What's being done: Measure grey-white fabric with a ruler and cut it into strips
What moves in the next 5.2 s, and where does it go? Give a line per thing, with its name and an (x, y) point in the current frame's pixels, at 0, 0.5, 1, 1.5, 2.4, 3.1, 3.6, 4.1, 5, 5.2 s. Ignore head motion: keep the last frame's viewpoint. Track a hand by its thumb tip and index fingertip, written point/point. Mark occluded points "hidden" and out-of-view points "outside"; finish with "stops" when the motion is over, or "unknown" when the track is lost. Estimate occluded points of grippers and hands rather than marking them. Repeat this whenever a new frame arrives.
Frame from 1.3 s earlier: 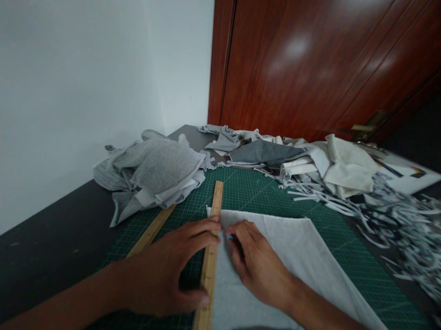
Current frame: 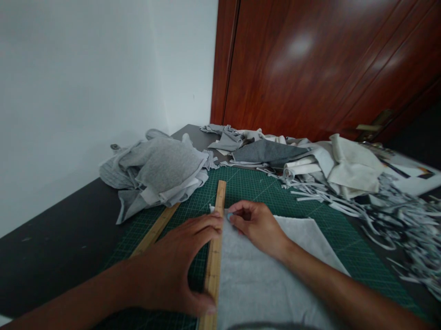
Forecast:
small blue tailor's chalk: (228, 215) (225, 213) (231, 205) (230, 206) (224, 214) (225, 213) (226, 209) (224, 212) hidden hidden
left hand: (204, 312)/(226, 238) (206, 314)/(225, 241) (206, 317)/(227, 243) (205, 317)/(227, 240) (205, 312)/(226, 243) (206, 310)/(226, 243) (205, 312)/(222, 249) (209, 317)/(226, 237) (209, 320)/(224, 243) (213, 319)/(224, 243)
right hand: (229, 219)/(227, 216) (225, 215)/(227, 212) (227, 203)/(234, 203) (228, 207)/(233, 204) (227, 220)/(225, 216) (229, 214)/(227, 213) (230, 208)/(228, 206) (228, 213)/(226, 211) (227, 277)/(224, 277) (226, 304)/(227, 302)

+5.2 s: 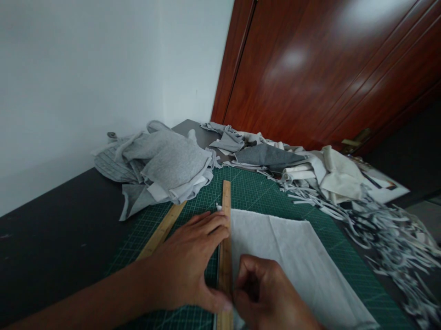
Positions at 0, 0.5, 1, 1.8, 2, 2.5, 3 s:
wooden ruler: (225, 249) (225, 250) (225, 250) (225, 250) (225, 250) (224, 244) (225, 239)
small blue tailor's chalk: hidden hidden (237, 306) (246, 277) (249, 269) hidden hidden
left hand: (228, 316)/(234, 242) (225, 311)/(233, 243) (227, 313)/(233, 242) (224, 307)/(234, 242) (225, 313)/(233, 238) (215, 289)/(232, 241) (228, 235)/(233, 221)

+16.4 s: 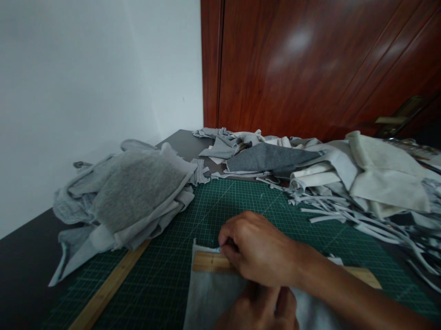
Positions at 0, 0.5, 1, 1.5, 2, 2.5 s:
small blue tailor's chalk: (219, 249) (229, 248) (240, 249) (238, 250) (249, 253) (264, 251)
left hand: (282, 306)/(278, 301) (288, 305)/(281, 292) (289, 303)/(284, 286) (288, 305)/(284, 288) (288, 305)/(283, 283) (282, 308)/(283, 281)
right hand: (228, 250)/(224, 258) (240, 248)/(235, 256) (250, 249)/(247, 258) (248, 250)/(245, 259) (258, 254)/(254, 263) (275, 251)/(271, 262)

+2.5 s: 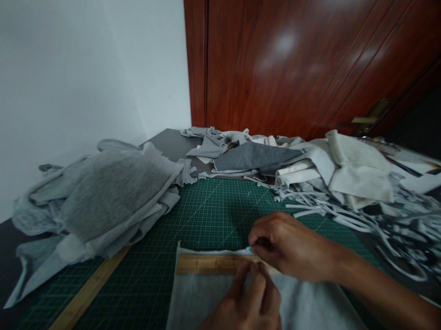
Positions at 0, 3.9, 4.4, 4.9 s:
wooden ruler: (262, 267) hidden (260, 259) (264, 277)
small blue tailor's chalk: (249, 249) (360, 255) (350, 286) (334, 312)
right hand: (260, 249)/(256, 260) (354, 259)/(375, 266) (350, 290)/(344, 287) (345, 323)/(333, 326)

